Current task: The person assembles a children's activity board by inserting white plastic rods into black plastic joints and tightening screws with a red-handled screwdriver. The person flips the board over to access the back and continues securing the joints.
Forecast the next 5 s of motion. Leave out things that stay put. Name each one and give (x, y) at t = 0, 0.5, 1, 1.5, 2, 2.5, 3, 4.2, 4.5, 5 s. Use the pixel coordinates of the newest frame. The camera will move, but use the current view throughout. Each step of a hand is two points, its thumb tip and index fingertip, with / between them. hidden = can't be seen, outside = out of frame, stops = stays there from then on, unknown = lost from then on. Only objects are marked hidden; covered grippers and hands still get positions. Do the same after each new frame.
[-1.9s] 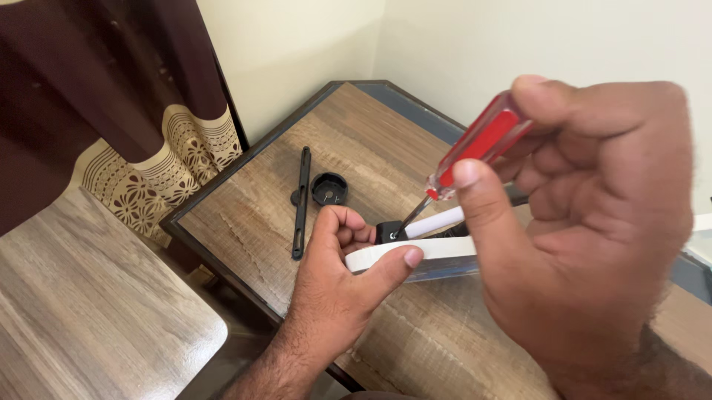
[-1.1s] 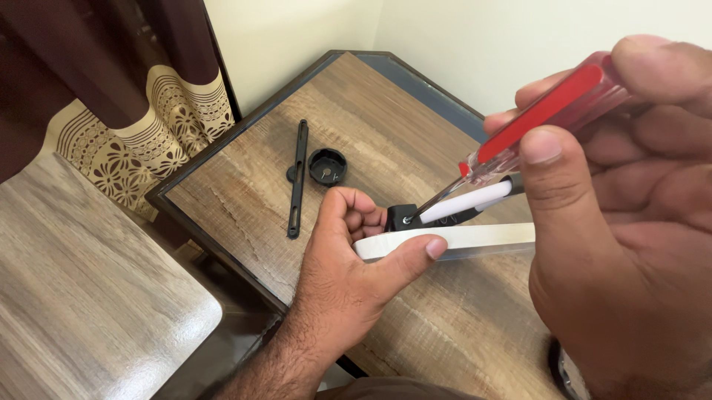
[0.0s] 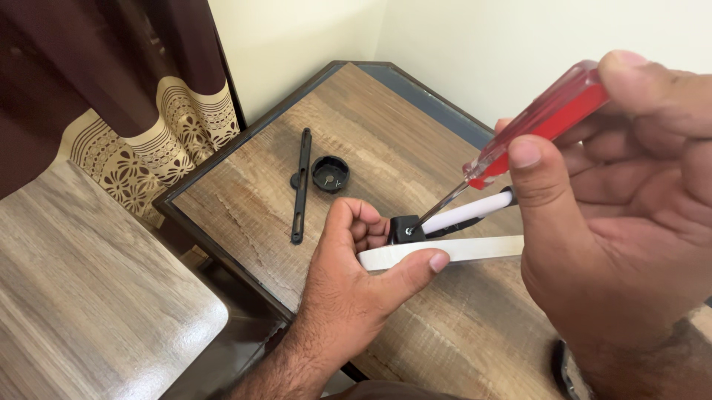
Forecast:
red-handled screwdriver: (510, 144) (523, 140) (503, 142) (488, 158) (507, 167) (509, 168) (504, 156) stops
cartoon-printed activity board with folding leg: (493, 248) (495, 251) (502, 252) (489, 253) (500, 251) (504, 252) (497, 252) (483, 252) stops
right hand: (537, 160)/(605, 119) (517, 149)/(609, 89) (533, 131)/(589, 77) (507, 152)/(575, 113) (532, 154)/(594, 109) (539, 142)/(612, 101) (538, 149)/(591, 112) (523, 166)/(585, 114) (510, 161)/(578, 101) (515, 163)/(577, 106)

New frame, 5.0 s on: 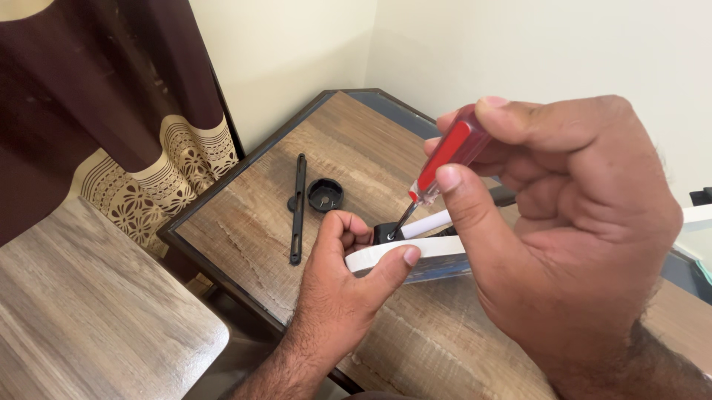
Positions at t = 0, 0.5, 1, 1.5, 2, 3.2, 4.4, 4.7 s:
red-handled screwdriver: (442, 161) (459, 158) (447, 161) (452, 159) (458, 154) (472, 156) (460, 163) (465, 167)
right hand: (455, 168)/(489, 118) (444, 168)/(517, 117) (444, 169)/(497, 128) (454, 173)/(508, 130) (455, 163)/(506, 127) (451, 163)/(516, 128) (476, 168)/(505, 114) (476, 174)/(514, 123)

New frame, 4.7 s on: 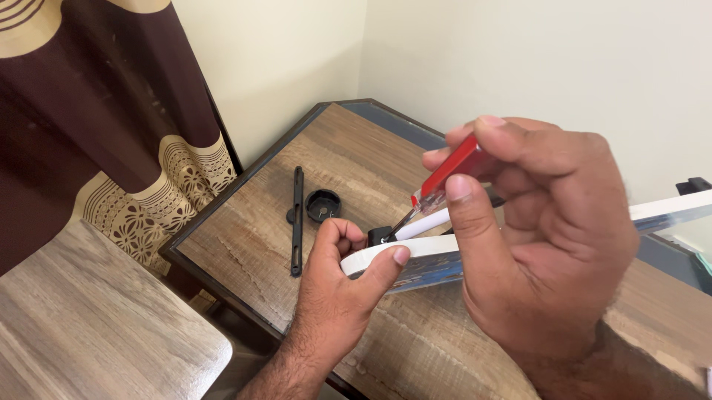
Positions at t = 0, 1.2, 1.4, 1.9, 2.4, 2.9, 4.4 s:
red-handled screwdriver: (445, 177) (457, 175) (460, 169) (450, 163) (448, 161) (442, 167) (438, 165)
cartoon-printed activity board with folding leg: (447, 259) (462, 256) (462, 255) (470, 253) (466, 253) (468, 251) (464, 257)
left hand: (401, 252)/(367, 244) (414, 267)/(373, 247) (416, 269)/(374, 246) (415, 268)/(373, 245) (410, 263)/(372, 245) (409, 262)/(369, 244) (411, 268)/(371, 247)
right hand: (457, 182)/(489, 134) (473, 183)/(520, 138) (470, 185)/(523, 135) (472, 158)/(501, 93) (448, 162)/(494, 107) (458, 155)/(499, 116) (452, 159)/(489, 115)

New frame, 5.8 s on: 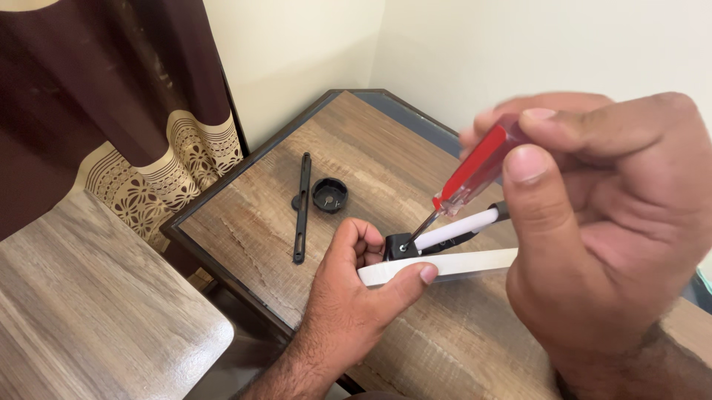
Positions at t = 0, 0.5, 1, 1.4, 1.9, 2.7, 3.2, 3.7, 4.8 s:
red-handled screwdriver: (469, 173) (474, 185) (474, 190) (485, 184) (484, 179) (487, 176) (481, 170) (493, 167) (505, 170)
cartoon-printed activity board with folding leg: (487, 262) (480, 265) (476, 261) (481, 261) (470, 263) (462, 268) (464, 265) (464, 266) (476, 264)
left hand: (430, 272)/(385, 250) (427, 266)/(387, 248) (419, 257)/(383, 246) (418, 255)/(381, 246) (412, 249)/(381, 245) (414, 251)/(383, 247) (415, 251)/(385, 245) (418, 256)/(386, 248) (413, 247)/(382, 243)
right hand: (513, 147)/(553, 138) (497, 163)/(557, 149) (504, 187)/(541, 169) (508, 176)/(559, 158) (494, 179)/(543, 152) (473, 191)/(525, 141) (490, 185)/(525, 124) (481, 177)/(527, 115) (505, 176)/(543, 122)

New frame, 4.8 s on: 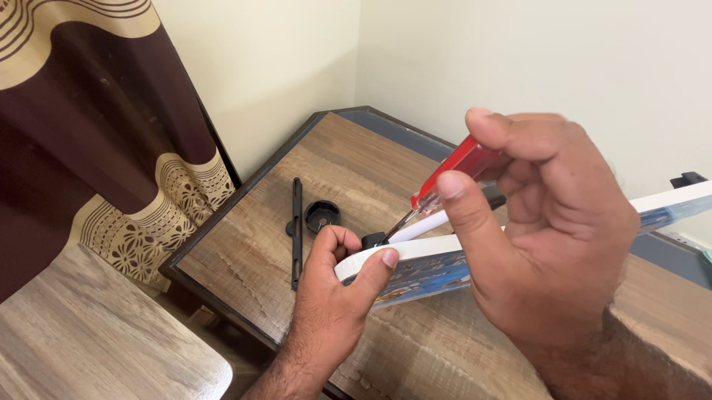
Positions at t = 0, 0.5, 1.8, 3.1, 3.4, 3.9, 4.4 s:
red-handled screwdriver: (447, 177) (441, 179) (631, 192) (646, 237) (702, 296) outside outside
cartoon-printed activity board with folding leg: (453, 264) (447, 267) (524, 254) (548, 255) (552, 264) (553, 290) (528, 318)
left hand: (390, 255)/(363, 253) (388, 251)/(362, 256) (389, 258)/(365, 250) (341, 279)/(354, 306) (350, 288)/(386, 308) (348, 299)/(363, 309) (329, 280)/(348, 293)
right hand: (450, 182)/(474, 129) (441, 182)/(461, 131) (672, 119)/(649, 94) (600, 219)/(615, 215) (666, 217)/(687, 208) unknown

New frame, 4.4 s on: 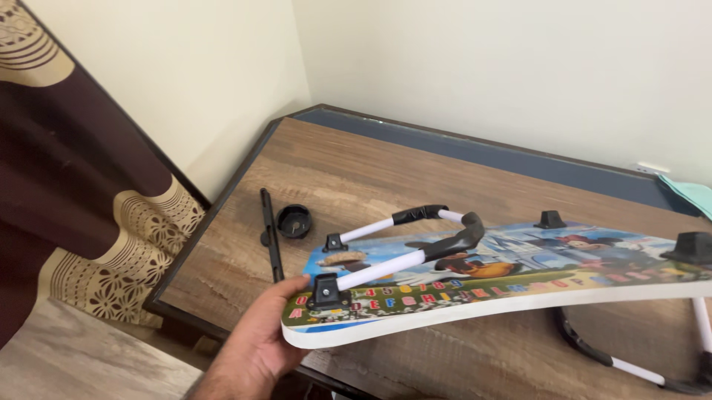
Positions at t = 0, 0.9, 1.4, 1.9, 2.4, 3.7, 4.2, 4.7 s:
red-handled screwdriver: (701, 311) (683, 391) (612, 380) (587, 383) (579, 368) (561, 361) (573, 341) (586, 318)
cartoon-printed activity board with folding leg: (506, 270) (458, 287) (428, 288) (415, 289) (414, 284) (408, 279) stops
left hand: (306, 278)/(329, 286) (290, 302)/(300, 305) (264, 313)/(267, 318) (265, 311)/(264, 317) (267, 308)/(269, 314) (270, 313)/(274, 311) (266, 308)/(258, 305) (281, 310)/(266, 308)
right hand: (679, 280)/(687, 282) (623, 368)/(624, 376) (562, 371)/(563, 363) (545, 376)/(547, 378) (554, 370)/(565, 380) (541, 364)/(562, 370) (548, 336)/(553, 352) (614, 312)/(596, 321)

